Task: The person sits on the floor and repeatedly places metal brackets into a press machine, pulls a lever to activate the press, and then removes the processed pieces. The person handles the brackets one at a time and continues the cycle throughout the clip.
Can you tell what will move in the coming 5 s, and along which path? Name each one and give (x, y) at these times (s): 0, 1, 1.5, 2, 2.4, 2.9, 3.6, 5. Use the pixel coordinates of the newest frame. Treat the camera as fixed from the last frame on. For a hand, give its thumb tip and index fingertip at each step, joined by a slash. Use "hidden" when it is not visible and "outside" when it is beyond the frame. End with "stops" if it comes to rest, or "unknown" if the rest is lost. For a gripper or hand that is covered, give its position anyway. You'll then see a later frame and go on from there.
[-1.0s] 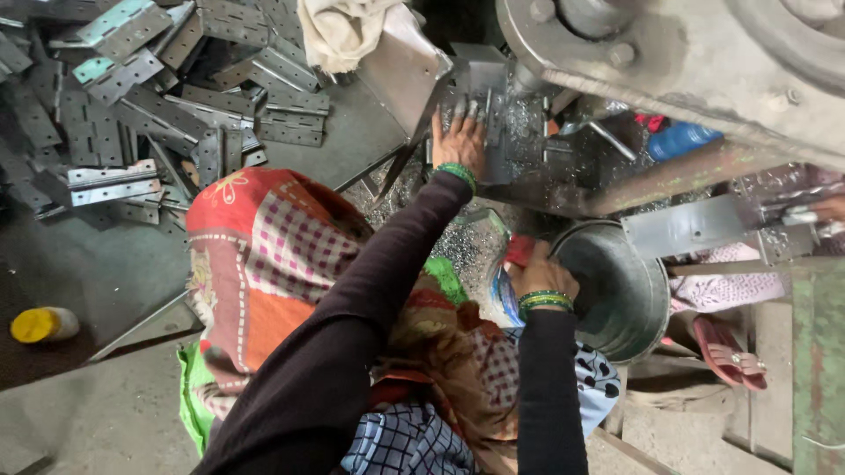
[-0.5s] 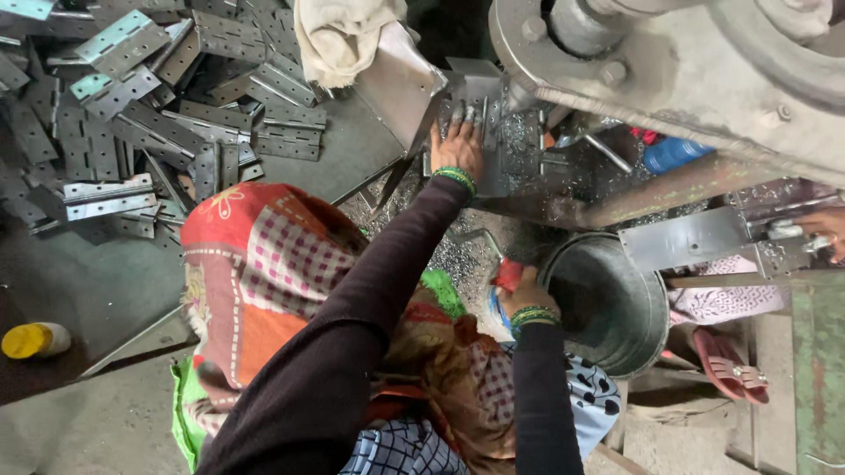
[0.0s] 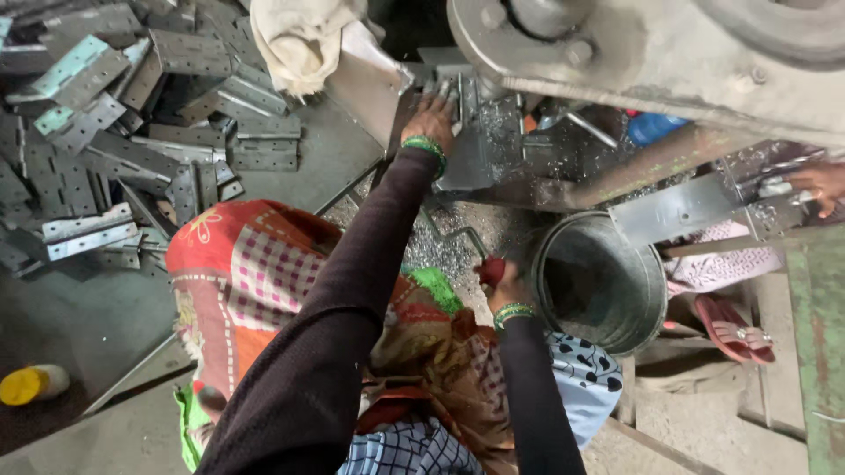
metal crank lever with red cloth grip: (490, 268) (483, 255) (502, 243) (501, 256) (509, 232) (504, 250) (508, 242) (490, 266)
steel hinge bracket: (446, 100) (454, 133) (462, 141) (468, 155) (460, 140) (456, 141) (453, 131) (453, 97)
left hand: (454, 124)/(453, 90) (463, 158)/(459, 133) (454, 162)/(452, 134) (469, 185)/(455, 148) (461, 158)/(453, 129) (453, 166)/(452, 139) (457, 161)/(456, 139) (458, 135)/(453, 106)
right hand: (484, 285)/(507, 261) (478, 274)/(500, 249) (491, 261)/(519, 245) (490, 271)/(521, 256) (503, 250)/(535, 235) (497, 263)/(525, 250) (503, 269)/(529, 251) (490, 280)/(509, 259)

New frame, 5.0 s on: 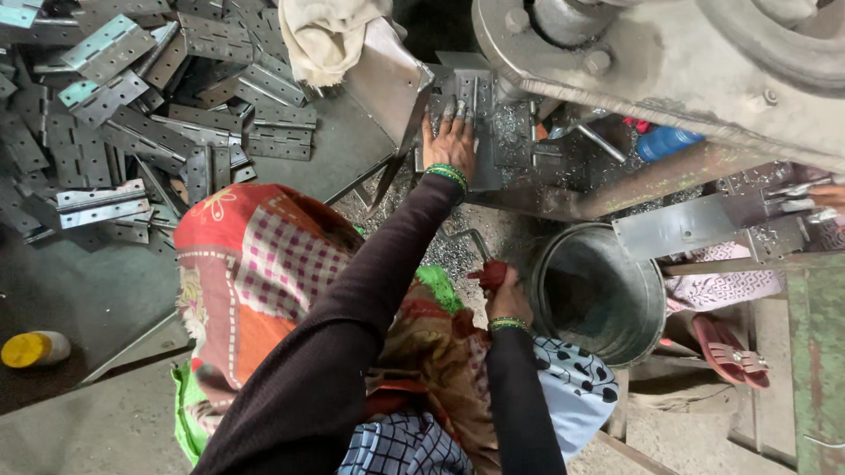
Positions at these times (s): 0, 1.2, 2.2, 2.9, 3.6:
metal crank lever with red cloth grip: (491, 272) (491, 262) (494, 269) (507, 257) (518, 238)
steel hinge bracket: (285, 117) (271, 95) (414, 164) (470, 153) (468, 147)
left hand: (469, 140)/(466, 112) (299, 106)/(297, 88) (409, 173)/(419, 148) (483, 173)/(466, 142) (474, 171)/(468, 144)
right hand: (490, 286)/(511, 266) (487, 283)/(509, 256) (489, 288)/(512, 263) (497, 277)/(527, 258) (512, 256)/(540, 246)

